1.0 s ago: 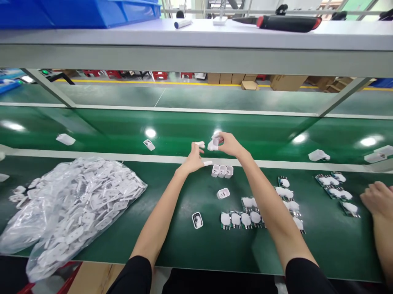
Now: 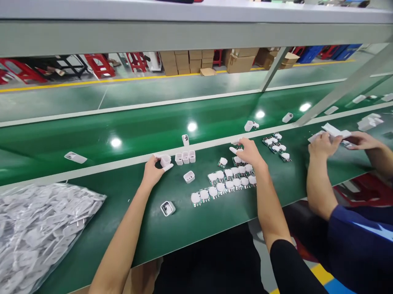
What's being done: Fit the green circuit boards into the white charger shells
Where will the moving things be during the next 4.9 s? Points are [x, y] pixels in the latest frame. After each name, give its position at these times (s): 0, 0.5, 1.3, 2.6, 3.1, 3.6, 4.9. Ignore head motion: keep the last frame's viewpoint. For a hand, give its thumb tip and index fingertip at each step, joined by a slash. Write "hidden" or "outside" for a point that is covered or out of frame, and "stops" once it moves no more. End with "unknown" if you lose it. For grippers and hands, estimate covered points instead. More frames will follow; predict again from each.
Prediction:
white charger shell: [165, 161] [157, 161] [184, 138] [158, 138] [156, 132] [121, 113] [117, 135]
green circuit board: [237, 145] [230, 153] [220, 124] [174, 139] [170, 137] hidden hidden
left hand: [172, 165]/[165, 158] [167, 162]/[154, 156] [188, 160]/[186, 143] [187, 167]/[188, 137] [188, 164]/[187, 139] [146, 125]/[153, 125] [130, 129]/[130, 135]
right hand: [231, 148]/[231, 146] [226, 158]/[221, 153] [209, 153]/[208, 127] [192, 164]/[192, 138] [188, 162]/[185, 139] [198, 151]/[199, 123] [197, 158]/[194, 157]

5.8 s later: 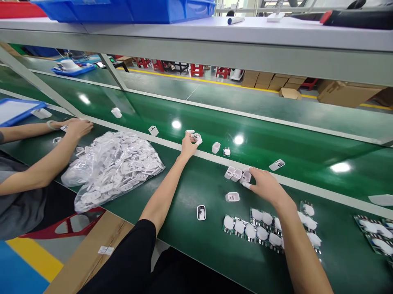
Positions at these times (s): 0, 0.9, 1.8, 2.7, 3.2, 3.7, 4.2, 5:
white charger shell: [196, 139] [174, 128] stops
white charger shell: [216, 148] [202, 143] [227, 159] [232, 158] [234, 158] [239, 159] [241, 155] [224, 143]
green circuit board: [227, 152] [216, 146] [265, 162] [241, 166] [238, 167] [235, 166] [233, 159] hidden
left hand: [203, 140]/[195, 132] [202, 149]/[205, 140] [234, 164]/[230, 151] [233, 160]/[236, 155] [234, 161]/[238, 156] [234, 163]/[238, 159] [236, 172]/[236, 158] [216, 137]/[221, 139]
right hand: [253, 182]/[248, 179] [212, 148]/[214, 144] [258, 172]/[272, 151] [236, 178]/[256, 160] [234, 177]/[252, 159] [232, 172]/[247, 154] [232, 173]/[236, 158] [251, 164]/[263, 144]

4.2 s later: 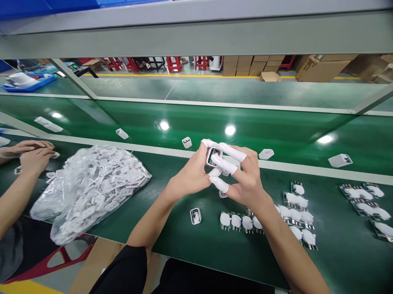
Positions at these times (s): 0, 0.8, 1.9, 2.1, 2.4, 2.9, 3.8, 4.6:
white charger shell: [213, 157] [200, 144] [124, 141] stops
white charger shell: [266, 154] [266, 154] [266, 154] [266, 154] [266, 154] [266, 154] [198, 144] [194, 174]
left hand: [220, 170]/[217, 156] [196, 136]/[202, 138] [206, 140]/[206, 136] [213, 152]/[214, 147] [194, 170]/[193, 166] [175, 220]/[170, 213] [161, 213]/[166, 211] [193, 188]/[191, 170]
right hand: [215, 173]/[213, 158] [232, 161]/[239, 138] [224, 157]/[224, 150] [220, 158]/[220, 159] [201, 180]/[201, 183] [185, 215]/[189, 226] [188, 153]/[187, 142] [200, 177]/[192, 174]

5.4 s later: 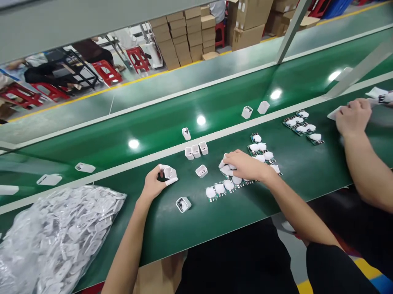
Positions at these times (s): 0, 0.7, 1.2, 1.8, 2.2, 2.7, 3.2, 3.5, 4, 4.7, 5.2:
white charger shell: [160, 173] [162, 170] [122, 146] [108, 128] [136, 134] [141, 137] [124, 126] [133, 119] [103, 117] [99, 115] [81, 107]
green circuit board: [227, 170] [223, 165] [219, 161] [215, 159] [212, 158] [162, 124] [162, 122] [169, 117] [170, 130] [177, 135] [166, 132]
right hand: [237, 169]/[226, 171] [225, 169]/[226, 169] [218, 164]/[222, 163] [219, 163]/[217, 158] [220, 165]/[223, 159] [200, 145]/[195, 117] [198, 145]/[194, 112] [195, 136]/[199, 107] [191, 150]/[198, 122] [192, 152]/[199, 129] [186, 154]/[186, 126]

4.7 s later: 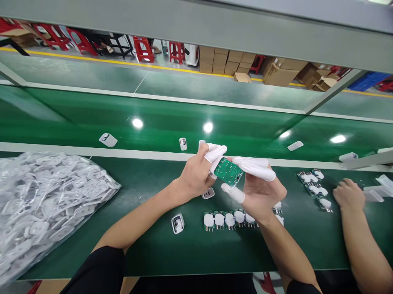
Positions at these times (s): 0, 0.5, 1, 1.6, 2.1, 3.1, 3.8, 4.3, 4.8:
white charger shell: [216, 166] [221, 167] [221, 162] hidden hidden [183, 153] [178, 152] stops
white charger shell: [202, 144] [202, 144] [202, 144] [202, 144] [202, 144] [146, 141] [185, 162] [189, 171] [185, 176]
white charger shell: [295, 145] [295, 145] [295, 145] [295, 145] [295, 145] [295, 145] [232, 165] [229, 168] [229, 168]
green circuit board: [228, 171] [227, 172] [219, 158] [219, 154] hidden hidden hidden hidden hidden
left hand: [215, 166]/[227, 149] [216, 167]/[228, 149] [226, 169]/[224, 155] [219, 167]/[220, 150] [212, 163]/[209, 141] [149, 145]/[153, 139] [185, 175]/[192, 169] [192, 176]/[190, 168] [189, 182]/[182, 170]
right hand: [220, 181]/[243, 167] [218, 184]/[239, 164] [214, 176]/[219, 160] [219, 167]/[223, 154] [211, 155]/[220, 138] [205, 146]/[207, 137] [229, 165]/[229, 153] [234, 173]/[242, 172] [230, 190]/[232, 182]

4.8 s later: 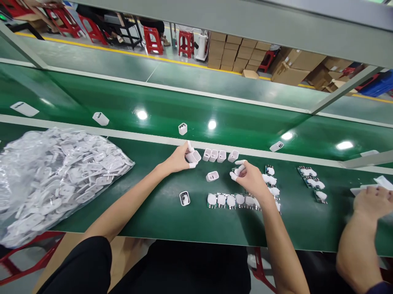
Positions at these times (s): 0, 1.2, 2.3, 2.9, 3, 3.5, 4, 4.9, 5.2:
white charger shell: [193, 157] [210, 159] [212, 155] [214, 147] [214, 147] [214, 146] [225, 146] [239, 130] [232, 133]
green circuit board: [236, 172] [230, 170] [223, 161] [219, 151] [218, 151] [215, 150] hidden hidden hidden
left hand: [195, 164]/[190, 154] [211, 166]/[221, 161] [216, 159]/[229, 154] [217, 143]/[222, 155] [217, 144]/[223, 155] [214, 142]/[218, 152] [216, 137]/[224, 153] [183, 119]/[184, 121] [186, 135]/[181, 127]
right hand: [233, 175]/[235, 168] [229, 184]/[241, 156] [216, 172]/[227, 145] [210, 166]/[224, 145] [209, 165]/[219, 148] [213, 160]/[221, 151] [225, 156]/[227, 135] [244, 130]/[247, 128] [228, 138]/[232, 134]

